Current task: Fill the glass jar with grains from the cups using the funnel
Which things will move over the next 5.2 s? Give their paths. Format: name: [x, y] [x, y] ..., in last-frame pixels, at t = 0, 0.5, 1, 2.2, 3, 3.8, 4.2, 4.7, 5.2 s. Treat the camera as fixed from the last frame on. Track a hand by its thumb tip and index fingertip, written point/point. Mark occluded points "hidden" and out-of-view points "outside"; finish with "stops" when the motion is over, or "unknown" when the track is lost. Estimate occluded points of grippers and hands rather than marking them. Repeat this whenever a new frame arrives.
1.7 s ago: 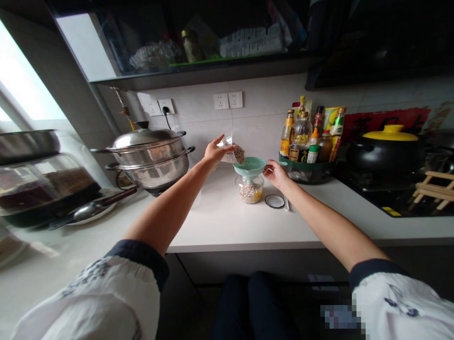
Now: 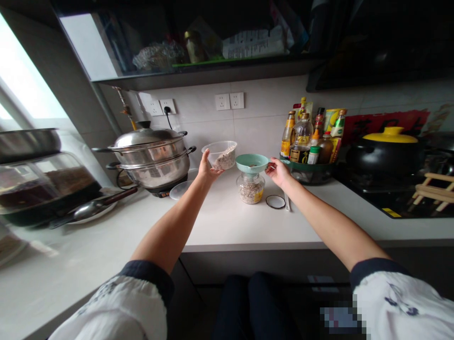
clear plastic cup of grains: [221, 156] [217, 161] [213, 168] [220, 188] stops
left hand: [208, 149]/[209, 159] [203, 157]/[206, 164] [200, 170]/[204, 170] [210, 190]/[210, 190] stops

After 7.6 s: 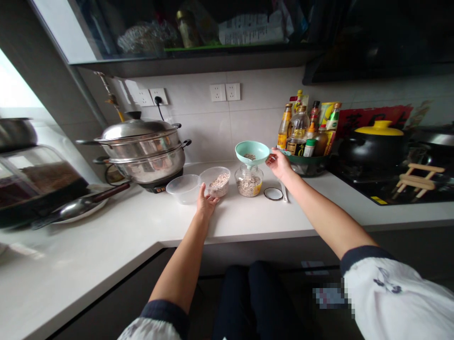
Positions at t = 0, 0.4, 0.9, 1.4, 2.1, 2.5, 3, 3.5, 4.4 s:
clear plastic cup of grains: [215, 181] [215, 182] [215, 182] [215, 182] [215, 182] [215, 181] [215, 181] [217, 176] [227, 138]
left hand: [205, 185]/[206, 186] [205, 185]/[207, 187] [205, 185]/[206, 186] [205, 185]/[206, 186] [205, 184]/[206, 185] [205, 184]/[206, 186] [205, 185]/[207, 186] [206, 179]/[206, 179] [218, 133]/[212, 131]

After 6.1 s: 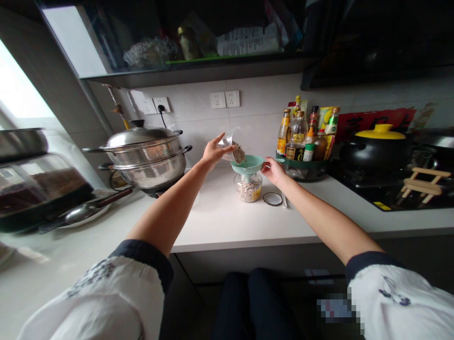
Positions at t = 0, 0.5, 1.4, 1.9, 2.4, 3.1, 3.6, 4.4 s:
clear plastic cup of grains: [230, 145] [231, 145] [232, 144] [231, 147] [222, 152] [210, 159] [211, 172] [217, 185]

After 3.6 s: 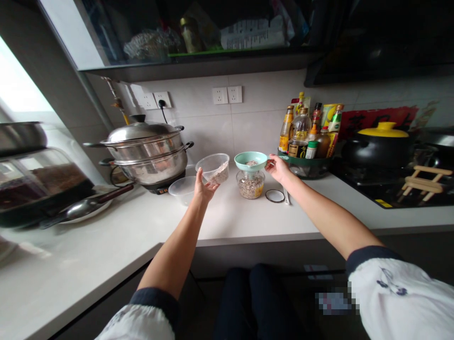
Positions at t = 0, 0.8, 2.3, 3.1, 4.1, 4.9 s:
clear plastic cup of grains: [213, 169] [219, 182] stops
left hand: [200, 170]/[203, 173] [208, 185]/[210, 185] stops

